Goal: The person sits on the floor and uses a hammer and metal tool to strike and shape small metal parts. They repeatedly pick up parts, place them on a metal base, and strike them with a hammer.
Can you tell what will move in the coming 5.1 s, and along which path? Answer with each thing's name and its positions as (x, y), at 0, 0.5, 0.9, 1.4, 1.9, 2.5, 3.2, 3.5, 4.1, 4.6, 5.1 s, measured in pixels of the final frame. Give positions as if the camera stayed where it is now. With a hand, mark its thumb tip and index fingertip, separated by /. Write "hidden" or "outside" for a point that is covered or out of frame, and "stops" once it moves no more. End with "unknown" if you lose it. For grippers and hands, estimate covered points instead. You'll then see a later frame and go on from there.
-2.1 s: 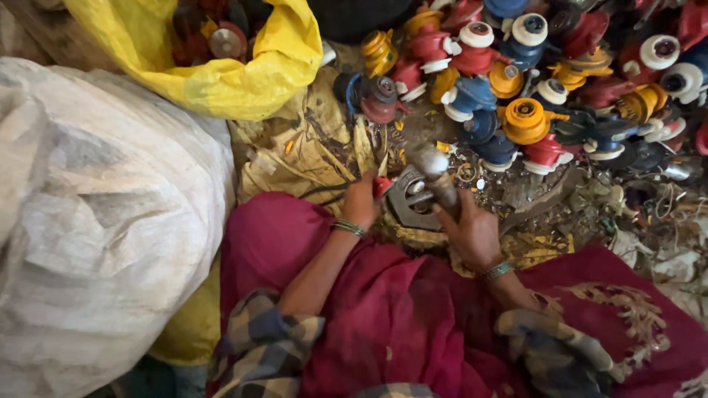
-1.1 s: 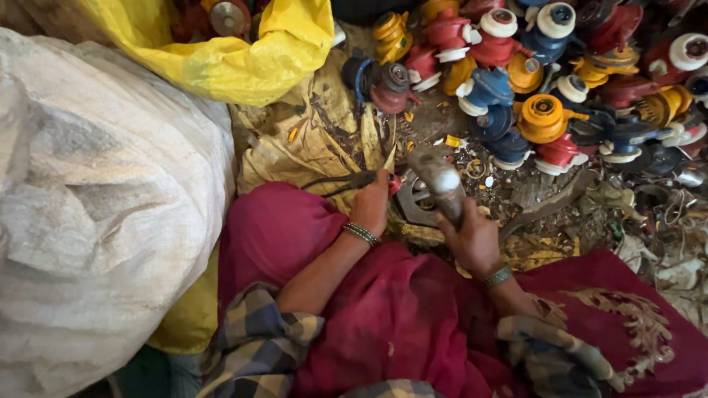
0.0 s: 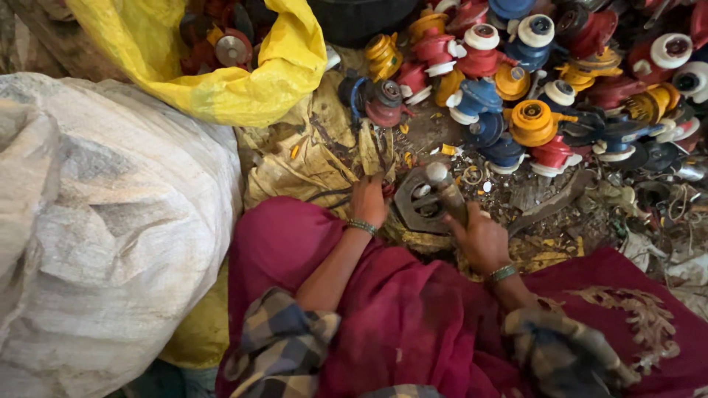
ball-peen hammer with wooden handle: (454, 202) (488, 211) (477, 218) stops
dark metal pliers: (334, 196) hidden hidden hidden (443, 178) (444, 234) (445, 221) (441, 210) (442, 207) (463, 214) (445, 210)
red and silver metal regulator part: (387, 191) (371, 190) (371, 190) (371, 190) (371, 190) (373, 195) (375, 190) (397, 201) (403, 206) (400, 205) (391, 212)
left hand: (387, 200)/(383, 174) (369, 162)/(366, 159) (326, 147)/(318, 139) (302, 150)/(293, 144) (360, 168)/(359, 160) (382, 182)/(373, 179) (374, 193)/(367, 188) (391, 205)/(389, 195) (398, 212)/(396, 203) (394, 210)/(388, 204) (385, 212)/(388, 191)
right hand: (448, 216)/(470, 206) (476, 211)/(497, 209) (373, 216)/(364, 197) (333, 205)/(328, 191) (430, 183)/(433, 170) (459, 228)/(448, 234) (457, 225)/(452, 249) (452, 233)/(452, 226) (454, 237)/(456, 227) (468, 240)/(465, 226) (459, 226)/(457, 230)

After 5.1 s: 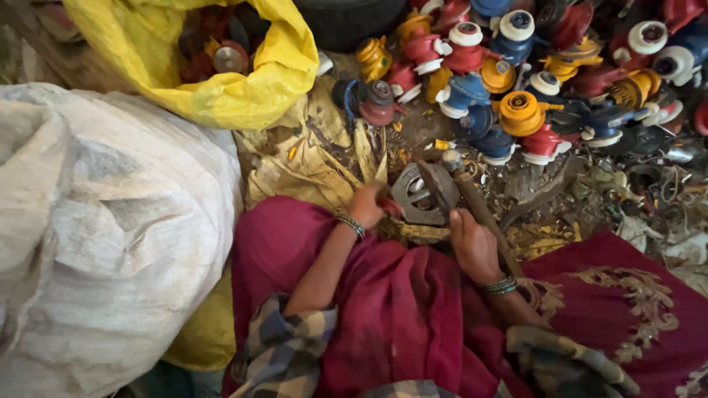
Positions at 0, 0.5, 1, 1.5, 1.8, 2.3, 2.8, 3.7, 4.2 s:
dark metal pliers: (438, 195) (441, 205) (431, 211) (425, 220) (417, 213) (437, 202) (420, 196) (516, 149) (546, 194)
red and silver metal regulator part: (389, 207) (393, 201) (397, 195) (398, 187) (390, 184) (389, 185) (385, 184) (386, 195) (384, 202)
left hand: (384, 207)/(385, 187) (384, 218)/(387, 196) (393, 181)/(396, 187) (412, 205)/(392, 177) (389, 190)/(386, 179) (381, 195)/(377, 194) (386, 195)/(378, 195) (378, 201)/(374, 203) (382, 210)/(375, 216)
right hand: (454, 213)/(454, 217) (454, 213)/(449, 230) (446, 219)/(439, 235) (437, 226)/(432, 234) (434, 229)/(433, 235) (447, 229)/(449, 214) (441, 222)/(442, 217) (519, 186)/(521, 182) (532, 198)/(553, 198)

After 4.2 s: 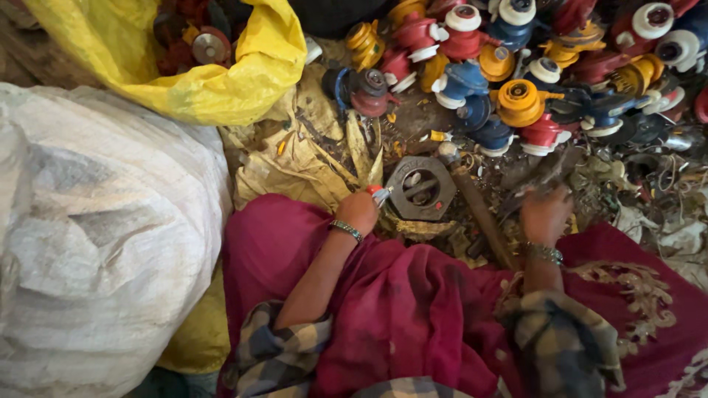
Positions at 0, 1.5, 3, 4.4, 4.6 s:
ball-peen hammer with wooden handle: (473, 199) (430, 203) (436, 194) stops
red and silver metal regulator part: (377, 195) (379, 193) (376, 183) (393, 191) (387, 189)
left hand: (375, 203)/(368, 208) (381, 195)/(376, 187) (385, 200)/(382, 200) (397, 203)/(387, 184) (393, 200)/(380, 185)
right hand: (529, 191)/(550, 191) (429, 213)/(438, 184) (434, 212)/(449, 194) stops

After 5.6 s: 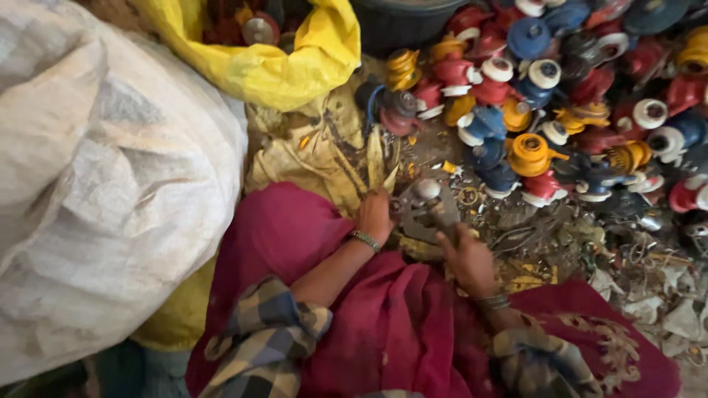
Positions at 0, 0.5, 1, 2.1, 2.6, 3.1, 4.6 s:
ball-peen hammer with wooden handle: (445, 222) (451, 216) (448, 213) (457, 216) (450, 214) (461, 215) (456, 226)
red and silver metal regulator part: (395, 206) (394, 206) (392, 208) (390, 207) (400, 194) (388, 213) (384, 216)
left hand: (399, 216)/(385, 197) (398, 218)/(385, 201) (400, 219)/(388, 200) (400, 219)/(392, 199) (394, 179)/(408, 179) (391, 206)/(386, 194) (378, 202)/(375, 209)
right hand: (439, 232)/(455, 222) (442, 228)/(457, 218) (442, 230)/(457, 220) (451, 227)/(471, 217) (447, 230)/(469, 222) (450, 232)/(466, 219) (442, 242)/(459, 227)

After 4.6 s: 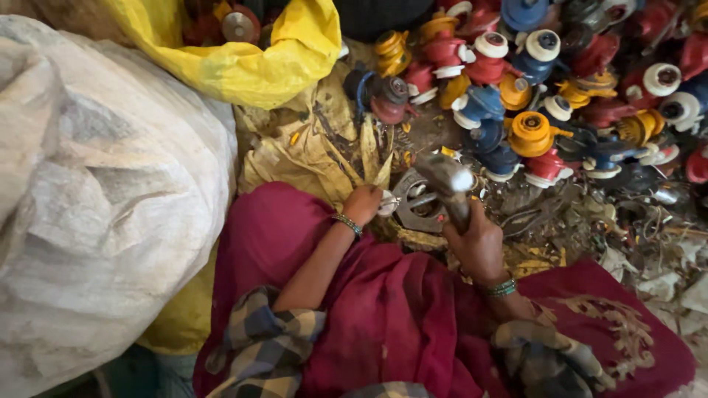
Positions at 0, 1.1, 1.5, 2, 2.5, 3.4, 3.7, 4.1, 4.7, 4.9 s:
ball-peen hammer with wooden handle: (458, 210) (466, 201) (470, 228) (469, 217) stops
dark metal pliers: (527, 218) (527, 218) (527, 218) (537, 205) (559, 215) (436, 207) (436, 203) (429, 206) (423, 218) (420, 217)
red and silver metal regulator part: (386, 203) (390, 177) (388, 173) (384, 175) (390, 179) (399, 175) (408, 177) (407, 180) (412, 200) (401, 194)
left hand: (378, 190)/(377, 197) (385, 171)/(388, 158) (394, 164)/(391, 164) (399, 174)/(389, 165) (392, 184)/(392, 161) (412, 188)/(402, 167) (421, 194)/(415, 172) (419, 200)/(417, 179) (433, 208)/(415, 171) (421, 192)/(405, 180)
right hand: (445, 227)/(461, 211) (454, 214)/(472, 200) (457, 203)/(460, 202) (511, 202)/(536, 209) (540, 206)/(537, 206) (424, 237)/(421, 220) (420, 234)/(419, 210) (412, 236)/(417, 219) (413, 245)/(415, 234) (409, 244)/(415, 236)

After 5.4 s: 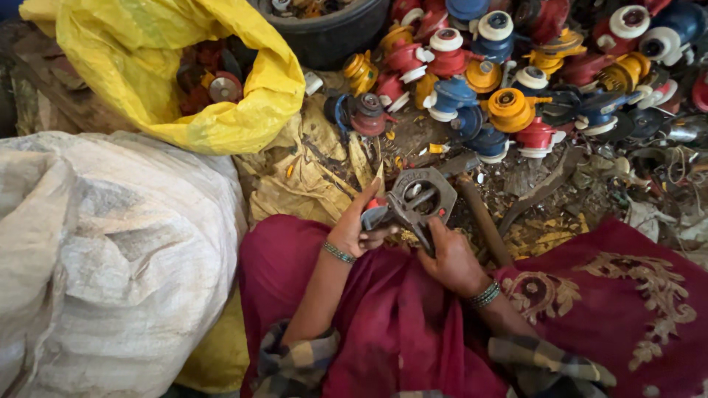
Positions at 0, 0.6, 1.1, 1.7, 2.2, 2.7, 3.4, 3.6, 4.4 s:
dark metal pliers: (413, 222) (418, 220) (432, 212) (438, 211) (439, 210) (428, 214) (426, 215) (441, 210) (450, 208)
red and silver metal regulator part: (376, 214) (386, 212) (402, 198) (402, 193) (406, 199) (393, 206) (395, 205) (408, 200) (372, 196)
left hand: (370, 182)/(391, 208) (374, 186)/(392, 206) (396, 191)/(397, 186) (410, 202)/(392, 167) (415, 222)/(404, 182) (377, 185)/(402, 196) (384, 189)/(401, 195) (393, 199)/(390, 180) (359, 187)/(377, 196)
right hand: (421, 248)/(428, 226) (425, 245)/(432, 226) (432, 240)/(437, 230) (435, 239)/(442, 223) (435, 241)/(431, 223) (434, 245)/(434, 226) (433, 244)/(433, 225) (438, 241)/(435, 223) (442, 232)/(440, 223)

